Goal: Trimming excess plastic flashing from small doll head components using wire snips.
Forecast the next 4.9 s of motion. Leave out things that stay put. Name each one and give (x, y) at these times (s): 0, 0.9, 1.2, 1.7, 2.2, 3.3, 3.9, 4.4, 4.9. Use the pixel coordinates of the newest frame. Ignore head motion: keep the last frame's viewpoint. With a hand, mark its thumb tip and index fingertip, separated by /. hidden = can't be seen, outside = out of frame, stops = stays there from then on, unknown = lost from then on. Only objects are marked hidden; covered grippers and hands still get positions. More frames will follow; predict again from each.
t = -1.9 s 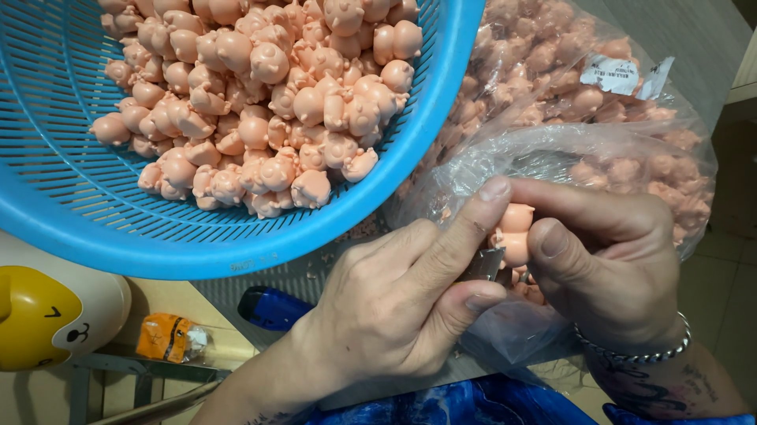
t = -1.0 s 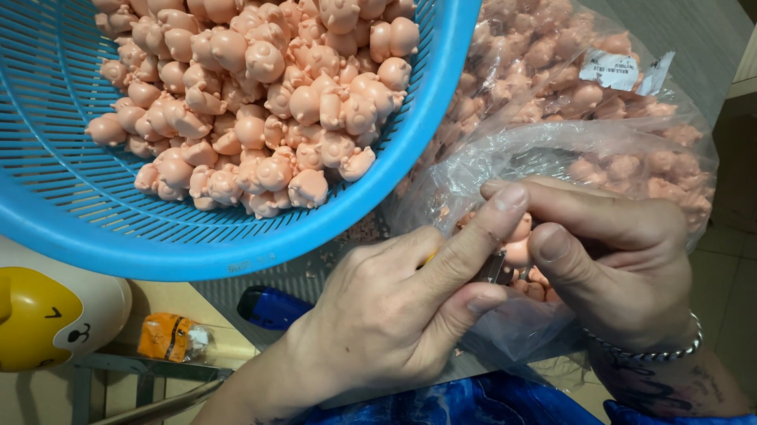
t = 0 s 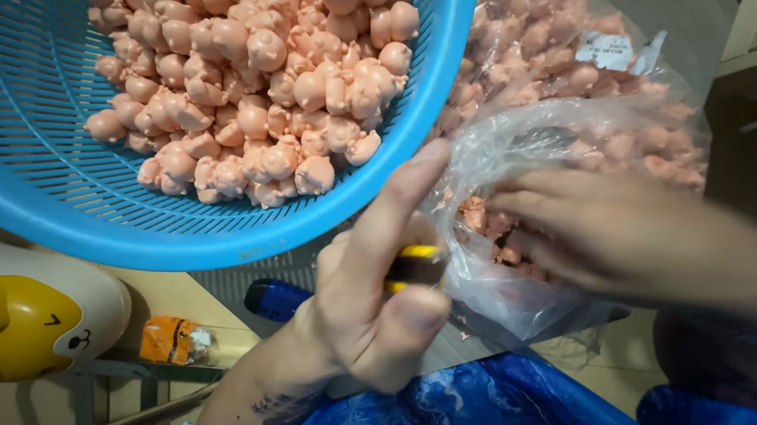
yellow utility knife: (414, 267) (467, 244) (469, 248) (458, 229) (448, 227) (480, 258) (476, 238) (489, 242) (484, 248)
clear plastic bag of doll parts: (565, 165) (565, 182) (569, 191) (569, 196) (570, 193) (562, 163) stops
small pink plastic doll: hidden hidden hidden hidden hidden (535, 183) (509, 194) (519, 220) (535, 195)
left hand: (432, 286)/(424, 152) (491, 253)/(472, 157) (493, 255)/(485, 157) (488, 239)/(463, 141) (472, 233)/(435, 132) (516, 278)/(500, 192) (504, 257)/(483, 176) (510, 262)/(501, 186) (512, 269)/(486, 175)
right hand: (532, 250)/(495, 206) (535, 159)/(592, 184) (545, 141)/(531, 127) (504, 200)/(579, 210) (506, 151)/(549, 154) (545, 213)/(496, 152) (514, 229)/(512, 173) (523, 245)/(526, 190) (547, 221)/(525, 170)

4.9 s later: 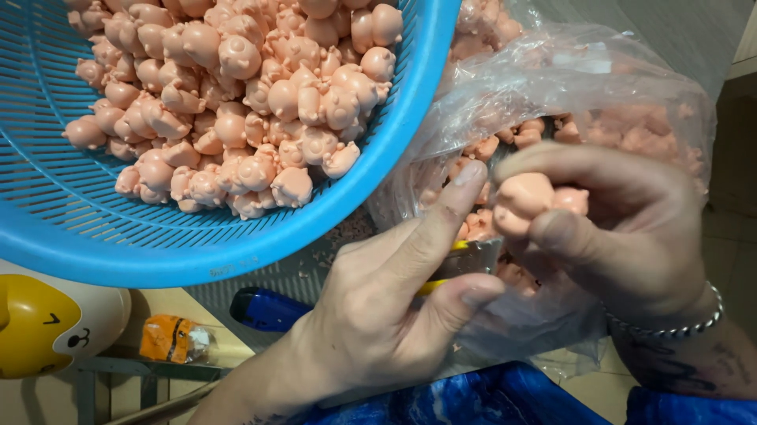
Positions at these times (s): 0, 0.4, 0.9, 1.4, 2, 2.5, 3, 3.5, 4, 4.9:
yellow utility knife: (464, 262) (477, 263) (480, 265) (484, 268) (458, 280) (421, 279) (462, 372) (443, 358) (437, 338) (474, 249)
small pink plastic doll: (523, 203) (514, 224) (514, 233) (516, 238) (515, 207) (289, 166) hidden hidden hidden hidden
left hand: (492, 286)/(468, 184) (501, 285)/(487, 188) (500, 288)/(490, 192) (499, 292)/(499, 204) (482, 304)/(480, 198) (455, 275)/(438, 213) (464, 365)/(491, 336) (451, 357)/(471, 327) (450, 338)/(473, 303) (486, 276)/(473, 189)
right hand: (535, 230)/(515, 176) (552, 231)/(507, 180) (542, 243)/(512, 189) (538, 251)/(511, 197) (537, 216)/(503, 160) (553, 32)/(478, 79) (350, 171)/(332, 167) unknown

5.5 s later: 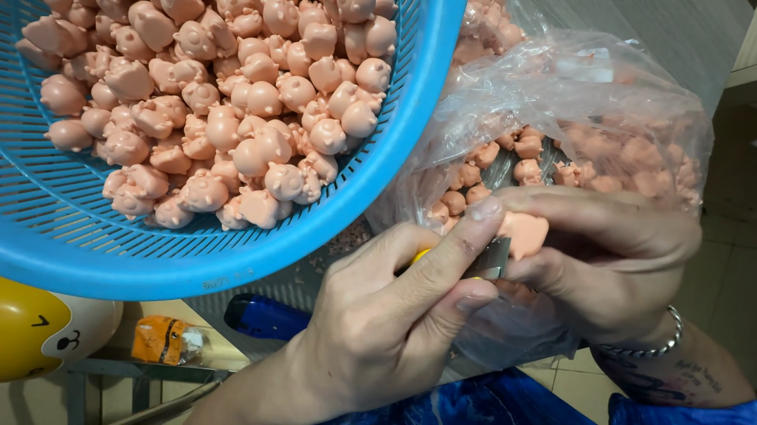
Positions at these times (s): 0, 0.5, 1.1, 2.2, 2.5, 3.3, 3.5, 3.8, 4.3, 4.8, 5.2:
yellow utility knife: (483, 261) (481, 266) (488, 265) (493, 273) (494, 269) (440, 305) (450, 302) (453, 291) (453, 261) (474, 270) (478, 272)
small pink plastic doll: hidden hidden hidden hidden hidden hidden hidden hidden (520, 197) (522, 233) (525, 242)
left hand: (485, 286)/(488, 219) (489, 294)/(480, 207) (494, 292)/(488, 208) (495, 298)/(500, 215) (490, 294)/(503, 217) (466, 340)/(469, 236) (472, 333)/(477, 225) (475, 321)/(470, 208) (460, 291)/(464, 205) (479, 299)/(483, 216) (484, 301)/(495, 228)
right hand: (508, 275)/(512, 210) (549, 235)/(526, 188) (557, 235)/(526, 192) (558, 242)/(530, 201) (560, 242)/(530, 203) (532, 200)/(496, 169) (458, 252)/(447, 197) (447, 238)/(442, 223) (538, 243)/(513, 155) (511, 271)/(531, 203) (514, 281)/(529, 214)

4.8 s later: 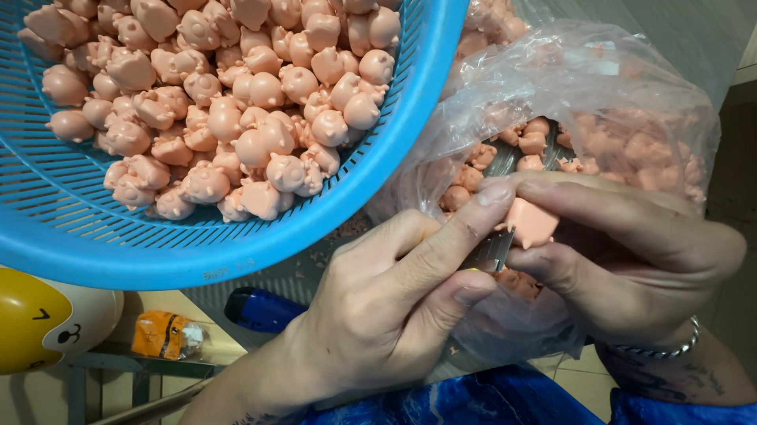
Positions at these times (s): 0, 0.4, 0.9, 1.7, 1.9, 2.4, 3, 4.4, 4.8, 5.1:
yellow utility knife: (485, 255) (488, 257) (481, 249) (496, 261) (493, 266) (498, 263) (435, 287) (476, 243) (485, 244) (489, 248)
small pink plastic doll: (530, 222) (534, 231) (534, 208) (536, 229) (535, 228) (534, 238) hidden (178, 96) stops
small pink plastic doll: hidden hidden hidden hidden hidden hidden hidden (519, 214) (523, 227) (539, 189)
left hand: (489, 284)/(494, 201) (493, 286)/(506, 213) (482, 277)/(491, 200) (504, 290)/(507, 206) (501, 294)/(500, 200) (496, 291)/(508, 211) (452, 321)/(450, 196) (488, 274)/(482, 179) (489, 272)/(489, 199) (496, 278)/(488, 187)
right hand: (519, 260)/(540, 192) (521, 270)/(538, 202) (528, 249)/(542, 176) (571, 229)/(532, 181) (568, 227)/(533, 180) (555, 238)/(531, 187) (557, 162)/(539, 101) (520, 262)/(526, 185) (515, 262)/(524, 187) (547, 238)/(537, 147)

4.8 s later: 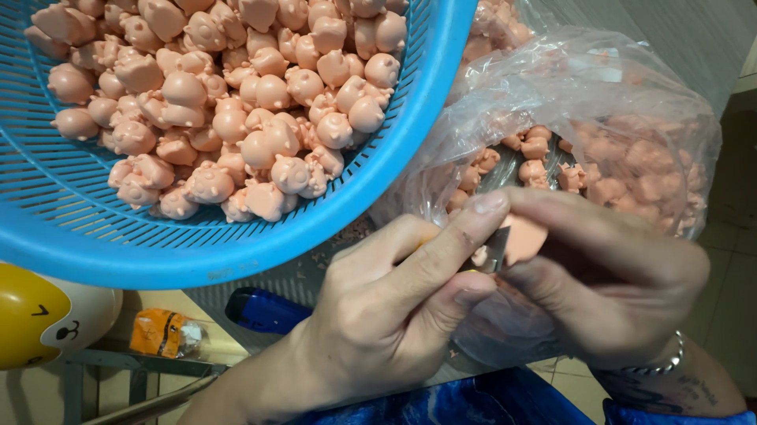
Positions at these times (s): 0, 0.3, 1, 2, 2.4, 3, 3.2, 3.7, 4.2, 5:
yellow utility knife: (483, 255) (487, 260) (493, 268) (493, 279) (462, 299) (436, 308) (446, 300) (468, 259) (485, 259) (484, 263)
small pink plastic doll: (520, 240) (536, 203) (539, 234) (536, 255) (536, 234) (228, 62) stops
small pink plastic doll: hidden hidden hidden hidden hidden hidden hidden (533, 202) (527, 229) (524, 218)
left hand: (487, 283)/(488, 210) (494, 289)/(487, 198) (498, 294)/(497, 207) (496, 305)/(504, 221) (481, 333)/(488, 219) (444, 345)/(464, 229) (454, 334)/(471, 237) (473, 292)/(474, 202) (487, 288)/(492, 215) (491, 296)/(487, 200)
right hand: (513, 271)/(523, 197) (545, 249)/(537, 157) (529, 285)/(529, 190) (520, 294)/(524, 217) (538, 272)/(525, 184) (480, 228)/(461, 173) (466, 234)/(456, 194) (531, 239)/(526, 152) (510, 283)/(533, 203) (552, 253)/(528, 181)

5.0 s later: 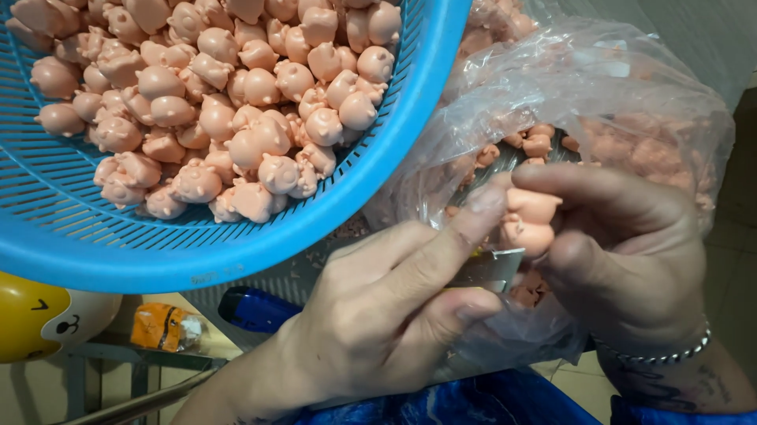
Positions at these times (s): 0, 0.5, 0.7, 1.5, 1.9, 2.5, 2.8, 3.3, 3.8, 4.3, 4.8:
yellow utility knife: (485, 269) (485, 278) (487, 276) (490, 268) (480, 267) (439, 301) (465, 291) (460, 253) (479, 265) (489, 262) (483, 256)
small pink plastic doll: (529, 222) (529, 237) (530, 237) (529, 237) (529, 230) (281, 116) (108, 37) stops
small pink plastic doll: hidden hidden hidden hidden hidden hidden hidden (511, 213) (528, 221) (528, 234) (531, 221)
left hand: (492, 304)/(489, 202) (491, 309)/(491, 214) (493, 306)/(493, 215) (486, 297)/(503, 218) (476, 299)/(497, 212) (442, 338)/(475, 231) (457, 323)/(489, 259) (459, 284)/(483, 198) (490, 300)/(484, 199) (495, 297)/(495, 211) (491, 283)/(487, 206)
right hand: (558, 256)/(534, 180) (540, 285)/(527, 192) (535, 284)/(523, 192) (533, 276)/(521, 186) (536, 269)/(519, 175) (518, 245)/(490, 210) (497, 267)/(469, 207) (533, 246)/(513, 190) (521, 262)/(524, 183) (518, 272)/(526, 198) (518, 257)/(517, 186)

